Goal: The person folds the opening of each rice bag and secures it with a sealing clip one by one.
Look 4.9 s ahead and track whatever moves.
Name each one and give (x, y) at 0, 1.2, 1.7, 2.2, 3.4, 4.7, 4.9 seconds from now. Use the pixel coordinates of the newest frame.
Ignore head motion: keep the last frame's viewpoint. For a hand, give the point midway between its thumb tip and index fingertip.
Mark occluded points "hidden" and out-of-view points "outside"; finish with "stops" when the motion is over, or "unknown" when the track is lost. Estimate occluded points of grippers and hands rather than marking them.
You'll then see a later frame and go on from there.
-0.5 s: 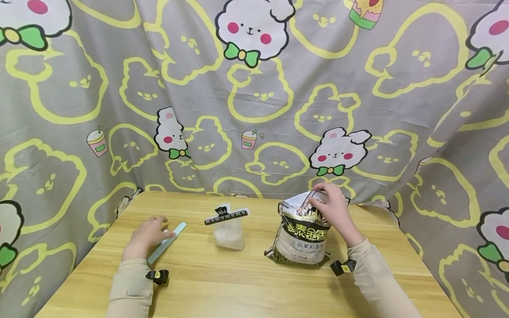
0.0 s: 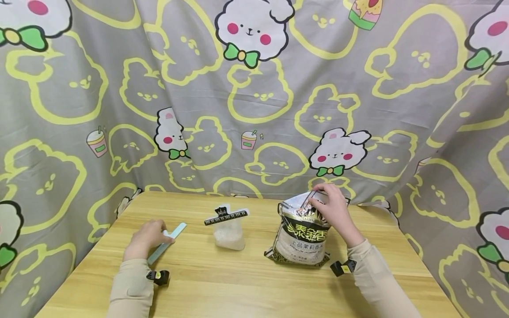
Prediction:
light blue sealing clip: (168, 241) (168, 237) (169, 218) (173, 202) (196, 191) (245, 178) (254, 178)
left hand: (167, 238) (169, 229) (170, 213) (172, 201) (194, 194) (242, 181) (253, 180)

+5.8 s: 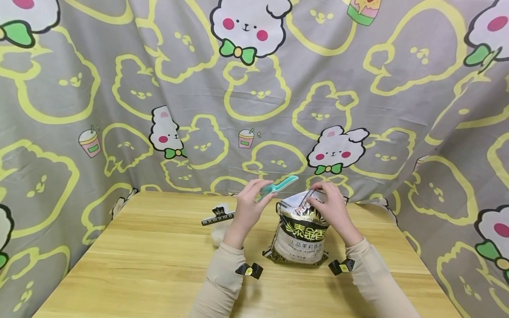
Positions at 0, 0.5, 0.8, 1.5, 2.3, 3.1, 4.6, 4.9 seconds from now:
light blue sealing clip: (275, 187) (280, 192) (283, 196) (279, 200) stops
left hand: (275, 189) (279, 193) (280, 197) (280, 201) (280, 201) (283, 200) (275, 202) (275, 202)
right hand: (311, 194) (311, 195) (311, 195) (311, 195) (311, 195) (311, 195) (318, 191) (321, 191)

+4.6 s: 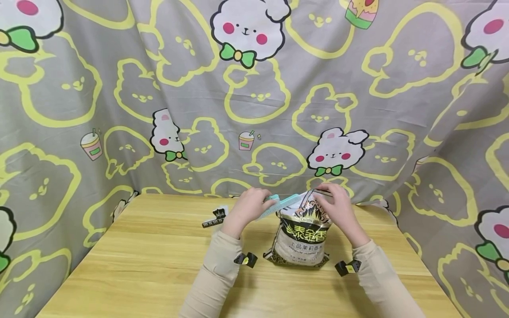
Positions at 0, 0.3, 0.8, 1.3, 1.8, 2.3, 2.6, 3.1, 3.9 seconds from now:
light blue sealing clip: (279, 205) (279, 205) (280, 205) (283, 204) (288, 202) (292, 200) (294, 200) (298, 198) (298, 197)
left hand: (275, 203) (275, 203) (276, 202) (280, 201) (284, 200) (289, 197) (291, 197) stops

